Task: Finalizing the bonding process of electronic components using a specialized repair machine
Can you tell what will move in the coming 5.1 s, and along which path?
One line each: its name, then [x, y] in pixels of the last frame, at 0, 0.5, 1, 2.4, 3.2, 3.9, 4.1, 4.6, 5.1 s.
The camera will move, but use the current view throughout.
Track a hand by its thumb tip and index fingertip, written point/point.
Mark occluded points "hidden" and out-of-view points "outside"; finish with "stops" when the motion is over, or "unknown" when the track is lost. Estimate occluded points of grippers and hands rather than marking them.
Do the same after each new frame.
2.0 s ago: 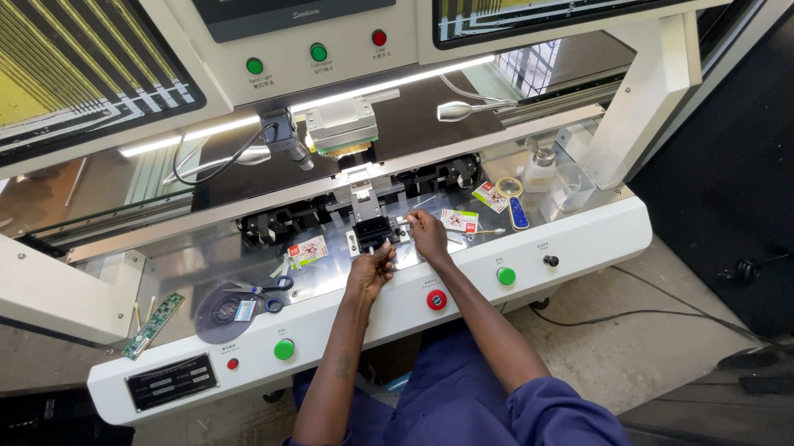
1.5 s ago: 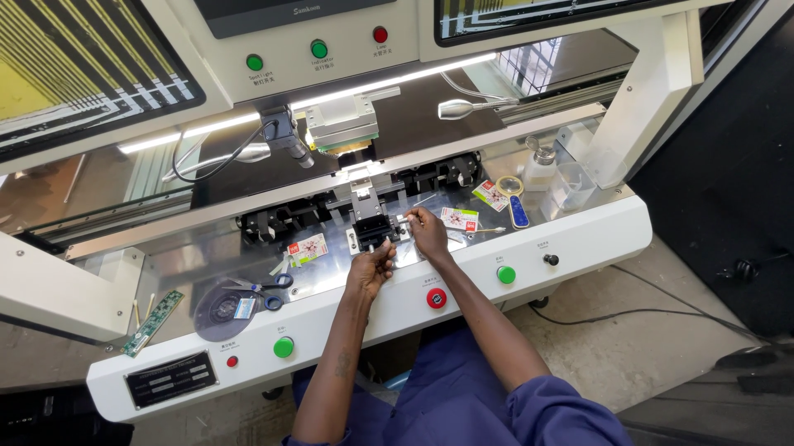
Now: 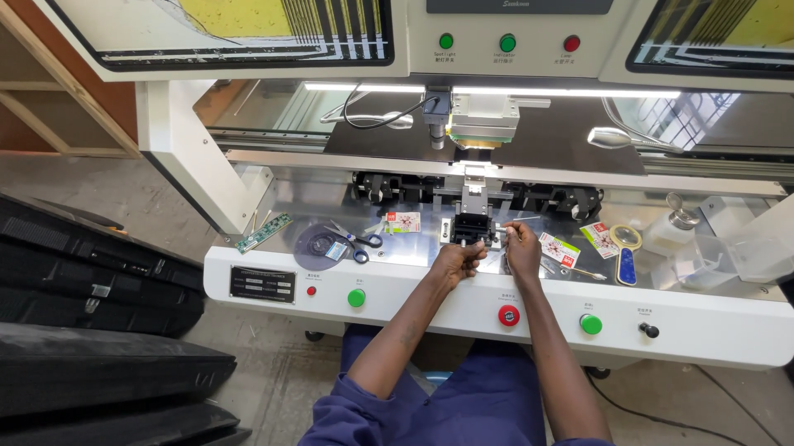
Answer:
left hand: [486, 241]/[484, 249] [486, 241]/[484, 250] [487, 244]/[486, 250] [485, 244]/[485, 250] [487, 244]/[486, 250] [487, 245]/[486, 252] [487, 245]/[486, 252] [484, 244]/[485, 252] [454, 282]/[446, 269]

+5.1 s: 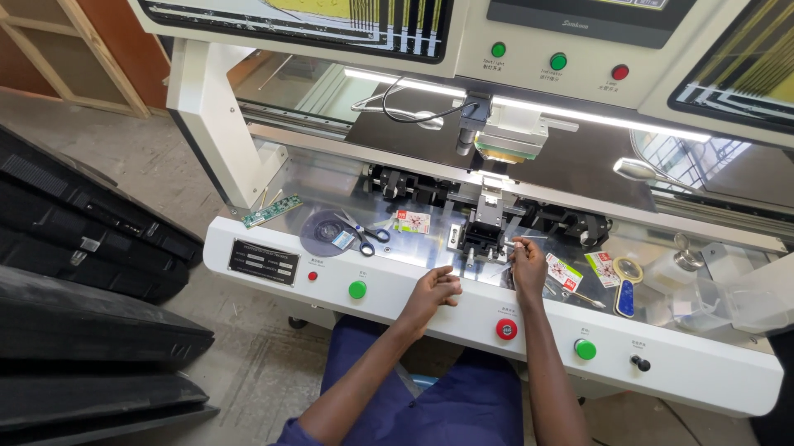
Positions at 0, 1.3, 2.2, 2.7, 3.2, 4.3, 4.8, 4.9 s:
left hand: [460, 283]/[452, 270] [437, 365]/[420, 387] stops

